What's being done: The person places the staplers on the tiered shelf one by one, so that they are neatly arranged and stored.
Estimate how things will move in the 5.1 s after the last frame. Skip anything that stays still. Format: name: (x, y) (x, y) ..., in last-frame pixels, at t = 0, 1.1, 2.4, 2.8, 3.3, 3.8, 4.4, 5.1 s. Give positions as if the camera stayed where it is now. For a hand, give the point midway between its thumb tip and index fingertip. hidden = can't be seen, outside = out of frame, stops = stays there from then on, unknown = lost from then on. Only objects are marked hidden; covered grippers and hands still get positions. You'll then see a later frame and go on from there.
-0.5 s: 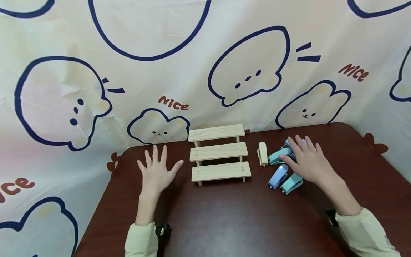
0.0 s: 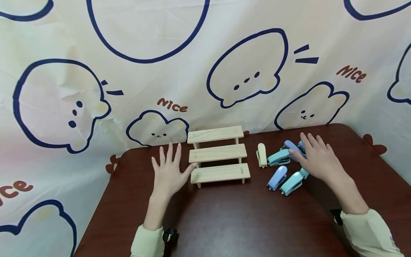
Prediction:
light blue stapler: (302, 147) (302, 147) (308, 149) (308, 150) (311, 151) (313, 141) (305, 119) (282, 112)
left hand: (184, 155) (178, 153) (191, 169) stops
right hand: (291, 144) (309, 138) (309, 151) (308, 152) (311, 153) (315, 142) (305, 119) (280, 111)

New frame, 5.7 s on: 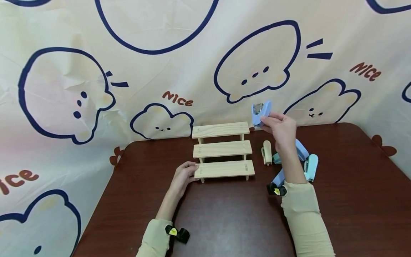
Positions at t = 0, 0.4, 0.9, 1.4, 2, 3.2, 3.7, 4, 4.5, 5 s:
light blue stapler: (261, 114) (251, 118) (248, 118) (244, 118) stops
right hand: (259, 115) (248, 119) (244, 118) (240, 121) (241, 121) (265, 139) (263, 144) (262, 145) stops

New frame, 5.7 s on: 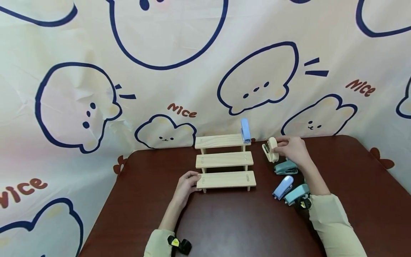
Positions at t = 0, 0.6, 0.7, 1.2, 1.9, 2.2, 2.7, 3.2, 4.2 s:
cream stapler: (271, 150) (270, 138) (270, 136) (264, 126) (253, 119) (247, 118) (236, 121) (229, 128) (225, 131)
right hand: (269, 144) (268, 134) (268, 132) (263, 121) (251, 113) (245, 112) (235, 116) (226, 123) (219, 132)

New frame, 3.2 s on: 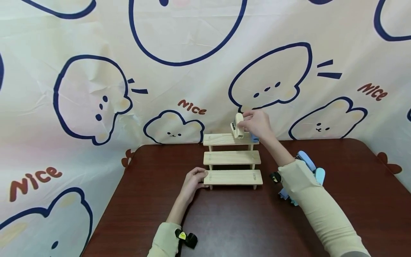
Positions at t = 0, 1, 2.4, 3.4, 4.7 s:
right hand: (236, 121) (228, 130) (281, 139) (306, 145) (296, 155)

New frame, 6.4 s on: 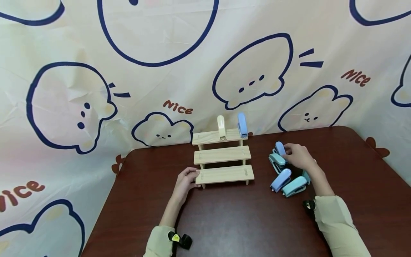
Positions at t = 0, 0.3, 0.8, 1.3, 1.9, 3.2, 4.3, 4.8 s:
light blue stapler: (280, 150) (279, 150) (282, 149) (285, 149) (284, 145) (284, 137) (287, 130) (284, 129)
right hand: (279, 151) (278, 151) (280, 148) (286, 145) (284, 140) (288, 131) (288, 127) (284, 127)

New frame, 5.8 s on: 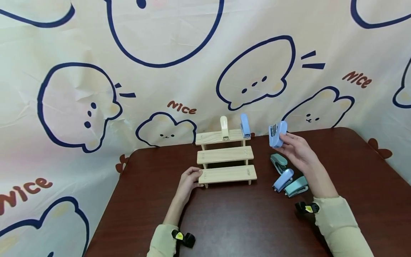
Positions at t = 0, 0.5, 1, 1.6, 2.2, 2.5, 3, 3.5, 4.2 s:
light blue stapler: (277, 134) (268, 131) (256, 131) (227, 128) (215, 131) (211, 130) (206, 132) (204, 130) (202, 130)
right hand: (275, 131) (266, 127) (250, 127) (224, 125) (213, 126) (207, 126) (201, 128) (198, 130) (197, 123)

